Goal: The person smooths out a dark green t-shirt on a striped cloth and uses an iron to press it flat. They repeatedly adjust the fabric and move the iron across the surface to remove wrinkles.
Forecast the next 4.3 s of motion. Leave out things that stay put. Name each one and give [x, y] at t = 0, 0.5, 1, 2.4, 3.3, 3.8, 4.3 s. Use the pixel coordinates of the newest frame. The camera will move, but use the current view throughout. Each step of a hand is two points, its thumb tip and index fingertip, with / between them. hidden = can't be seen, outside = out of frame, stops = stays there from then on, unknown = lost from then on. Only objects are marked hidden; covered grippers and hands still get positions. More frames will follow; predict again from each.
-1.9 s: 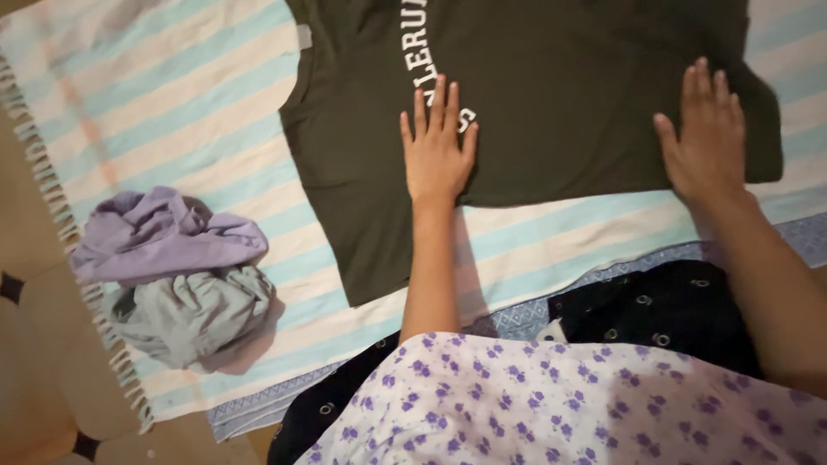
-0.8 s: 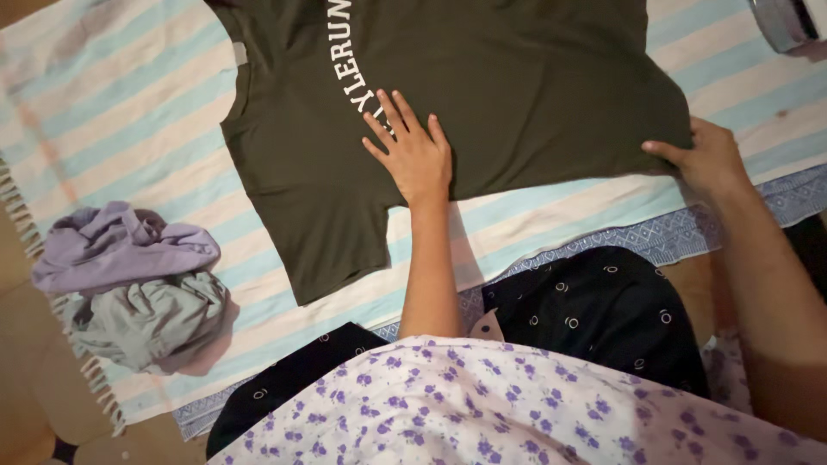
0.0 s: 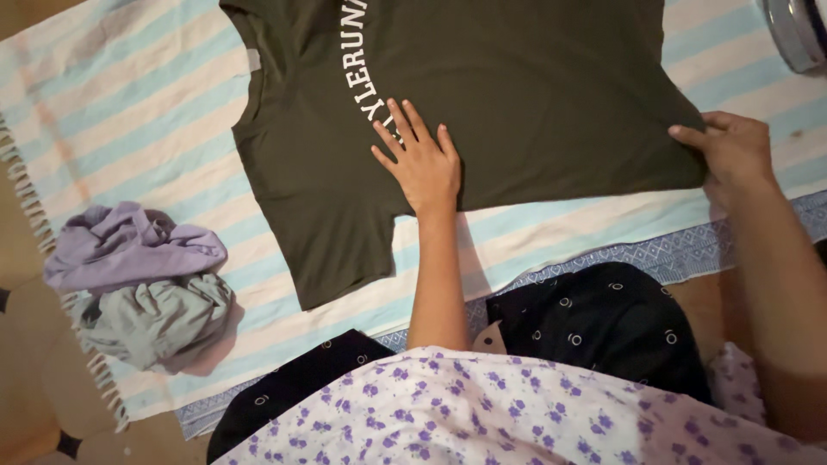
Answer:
dark green t-shirt: [467, 58] [463, 60] [462, 59] [454, 66] [454, 60] stops
right hand: [678, 130]/[681, 122] [715, 93]/[701, 114] [685, 64]/[688, 62] [684, 35]/[685, 37] [684, 11]/[691, 9] [649, 3]/outside [630, 45]/outside

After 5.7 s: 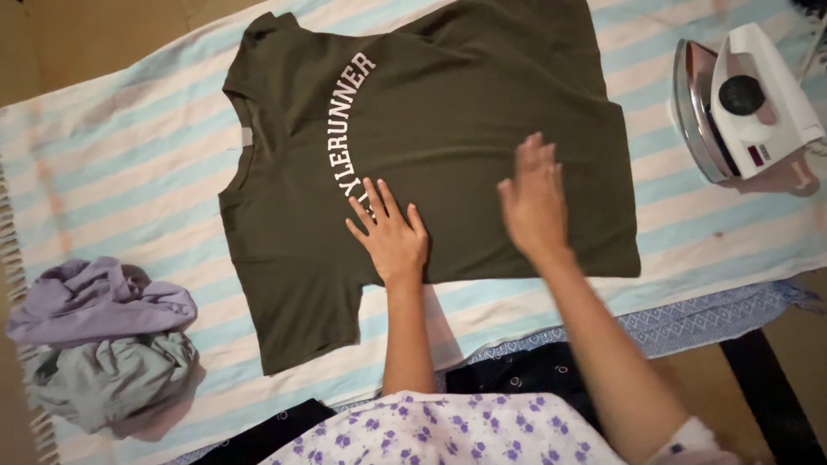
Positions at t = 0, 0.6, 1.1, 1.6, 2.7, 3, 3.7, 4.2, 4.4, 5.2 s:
dark green t-shirt: [433, 139] [434, 144] [431, 142] [433, 142] [429, 143] [425, 138] [437, 149] [437, 148] [433, 151] [421, 157]
left hand: [410, 206]/[377, 181] [411, 207]/[378, 181] [409, 206]/[376, 182] [409, 205]/[376, 181] [499, 208]/[475, 176] [565, 219]/[552, 181] [453, 188]/[439, 153] [362, 197]/[335, 165] [325, 206]/[291, 181] [317, 211]/[279, 188]
right hand: [506, 185]/[528, 145] [571, 189]/[607, 159] [489, 213]/[525, 181] [582, 209]/[609, 179] [612, 267]/[624, 268] [618, 268]/[626, 263] [621, 268]/[647, 230] [475, 221]/[489, 182] [501, 215]/[525, 180] [391, 229]/[407, 188]

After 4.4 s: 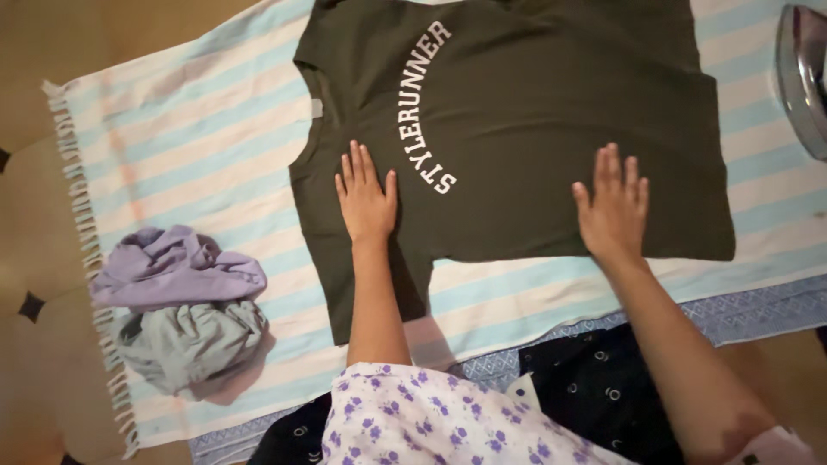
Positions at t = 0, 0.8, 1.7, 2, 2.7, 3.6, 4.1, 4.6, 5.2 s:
dark green t-shirt: [509, 116] [498, 122] [507, 129] [508, 128] [514, 130] [511, 136] [505, 137] [505, 138] [497, 140]
left hand: [392, 171]/[360, 145] [384, 176]/[347, 153] [330, 141]/[308, 144] [322, 137]/[306, 143] [315, 108]/[300, 113] [350, 88]/[323, 68] [363, 121]/[326, 93] [351, 155]/[320, 128] [445, 140]/[417, 109]
right hand: [577, 186]/[605, 149] [459, 197]/[477, 156] [413, 199]/[423, 163] [423, 180]/[430, 141] [457, 176]/[480, 139] stops

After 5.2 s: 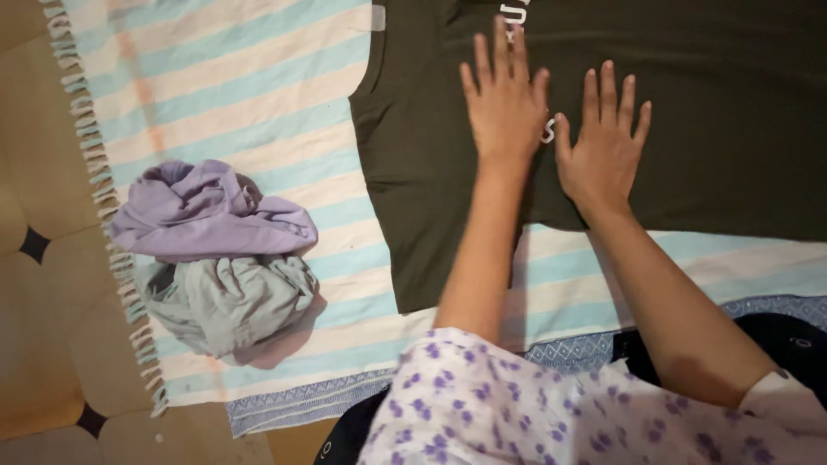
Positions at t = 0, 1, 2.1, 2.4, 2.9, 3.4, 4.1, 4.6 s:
dark green t-shirt: [615, 74] [615, 68] [627, 61] [624, 56] [620, 55] [630, 54] stops
left hand: [542, 72]/[513, 26] [542, 99]/[507, 61] [550, 97]/[523, 54] [546, 97]/[519, 55] [546, 97]/[521, 55] [549, 97]/[524, 53] [551, 96]/[526, 52] [619, 120]/[584, 82]
right hand: [558, 118]/[594, 71] [555, 120]/[588, 76] [627, 134]/[684, 90] [676, 143]/[724, 90] [787, 144]/outside [666, 132]/[727, 92] [815, 152]/outside [814, 150]/outside

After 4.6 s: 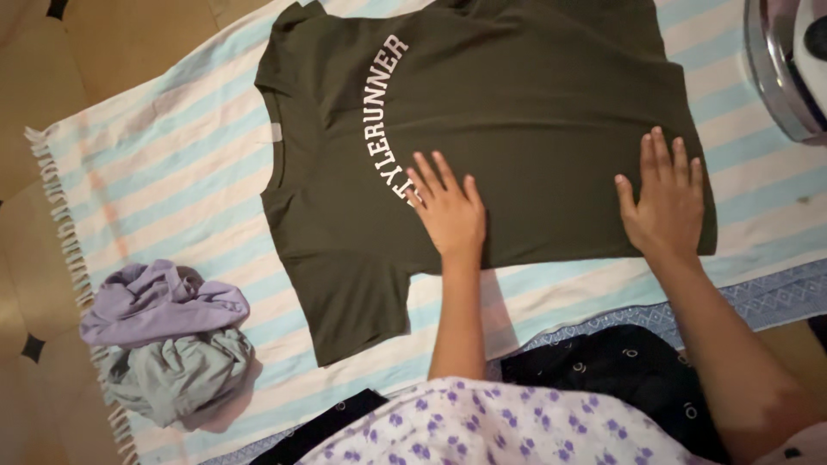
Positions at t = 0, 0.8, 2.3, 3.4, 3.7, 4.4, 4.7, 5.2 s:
right hand: [621, 176]/[652, 133] [501, 181]/[519, 134] [584, 149]/[611, 107] [587, 143]/[617, 104] [498, 177]/[525, 132] [649, 161]/[675, 117] [655, 182]/[686, 140] [702, 228]/[729, 203]

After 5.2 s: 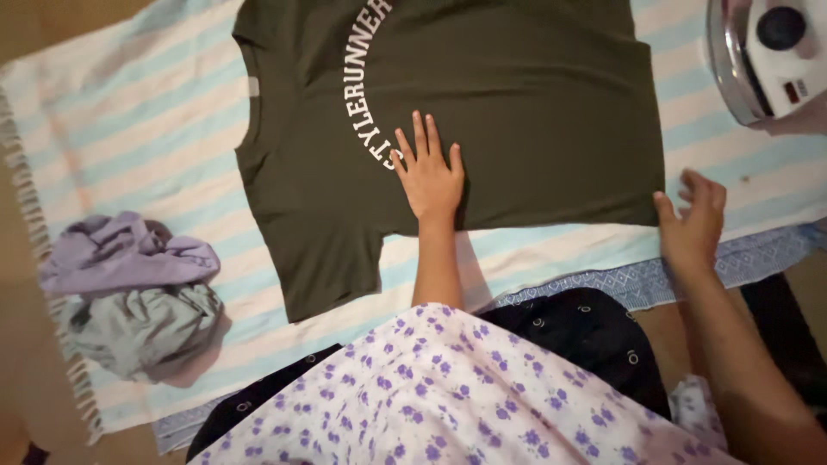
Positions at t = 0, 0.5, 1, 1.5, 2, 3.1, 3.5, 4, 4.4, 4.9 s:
dark green t-shirt: [452, 85] [464, 78] [470, 80] [469, 78] [467, 79] [467, 83] [463, 77] [482, 117] [478, 115] [473, 113]
left hand: [454, 144]/[426, 114] [443, 181]/[433, 147] [437, 170]/[417, 142] [492, 152]/[477, 114] [488, 148]/[472, 113] [480, 4]/outside outside outside outside outside
right hand: [657, 196]/[682, 174] [671, 200]/[682, 199] [673, 189]/[700, 159] [524, 159]/[545, 116] [564, 147]/[595, 110] [522, 119]/[535, 77] [553, 53]/[558, 49] outside outside outside

